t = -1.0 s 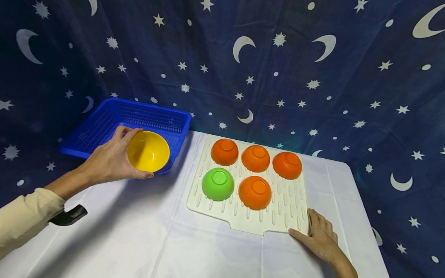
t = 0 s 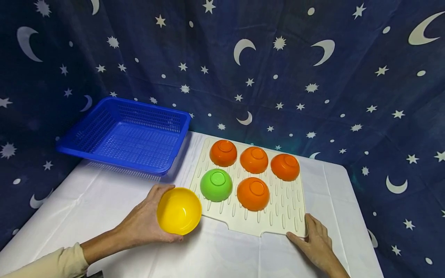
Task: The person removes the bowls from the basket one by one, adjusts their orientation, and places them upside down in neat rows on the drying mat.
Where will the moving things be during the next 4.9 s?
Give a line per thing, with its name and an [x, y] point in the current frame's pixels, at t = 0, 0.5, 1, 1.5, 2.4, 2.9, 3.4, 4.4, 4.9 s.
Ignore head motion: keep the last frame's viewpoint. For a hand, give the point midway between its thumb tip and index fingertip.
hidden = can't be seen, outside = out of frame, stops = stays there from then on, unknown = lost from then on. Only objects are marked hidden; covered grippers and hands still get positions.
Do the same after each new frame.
yellow plastic bowl: [179, 211] [195, 211] [224, 212] [249, 219] [281, 213] [295, 203] [293, 205] [288, 203] [288, 200]
left hand: [179, 214] [195, 214] [224, 214] [249, 219] [275, 217] [286, 220] [288, 225] [289, 231] [291, 229]
right hand: [301, 224] [280, 228] [257, 233] [269, 224] [301, 219] [315, 217] [312, 215] [301, 211] [302, 207]

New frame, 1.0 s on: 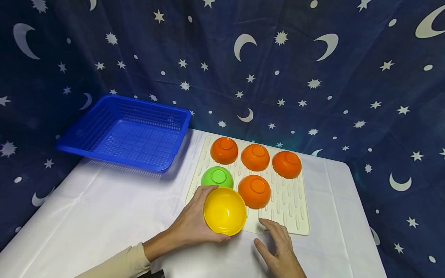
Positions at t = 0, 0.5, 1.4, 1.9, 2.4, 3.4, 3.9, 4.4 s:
yellow plastic bowl: [225, 211] [250, 217] [282, 212] [296, 201] [294, 203] [289, 201] stops
left hand: [224, 213] [250, 217] [276, 215] [288, 219] [289, 223] [290, 229] [292, 228] [297, 236]
right hand: [258, 232] [270, 222] [303, 217] [317, 215] [314, 214] [303, 209] [304, 205] [303, 204]

